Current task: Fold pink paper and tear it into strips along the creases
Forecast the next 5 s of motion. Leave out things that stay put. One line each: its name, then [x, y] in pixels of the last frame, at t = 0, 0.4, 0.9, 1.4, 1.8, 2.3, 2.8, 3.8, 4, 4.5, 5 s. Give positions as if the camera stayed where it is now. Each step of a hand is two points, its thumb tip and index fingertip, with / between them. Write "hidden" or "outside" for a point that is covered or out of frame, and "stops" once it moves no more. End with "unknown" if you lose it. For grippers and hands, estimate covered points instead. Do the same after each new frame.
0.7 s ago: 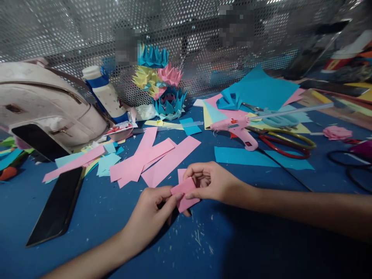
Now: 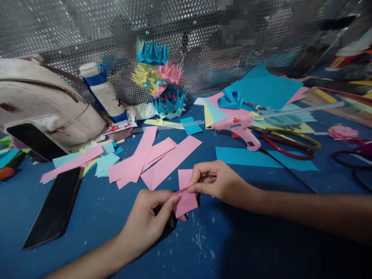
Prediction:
small folded pink paper: [185, 202] [186, 202] [184, 199] [178, 192] [177, 190] [176, 189] [177, 209] [187, 212] stops
left hand: [181, 195]/[189, 213] [182, 195]/[189, 214] [178, 192]/[187, 213] [174, 188]/[183, 208] [173, 185]/[180, 206] [172, 185]/[170, 191] [177, 190]/[166, 192] [182, 197]/[183, 196] [180, 196]/[183, 196] [183, 197]/[185, 199] [184, 196]/[182, 199]
right hand: [184, 191]/[193, 188] [186, 184]/[195, 189] [185, 197]/[200, 197] [185, 196]/[195, 196] [186, 193]/[195, 196] [186, 195]/[195, 199] [187, 197]/[184, 195] [186, 202]/[188, 206] [187, 199]/[190, 206] [189, 200]/[191, 202] [185, 199]/[189, 199]

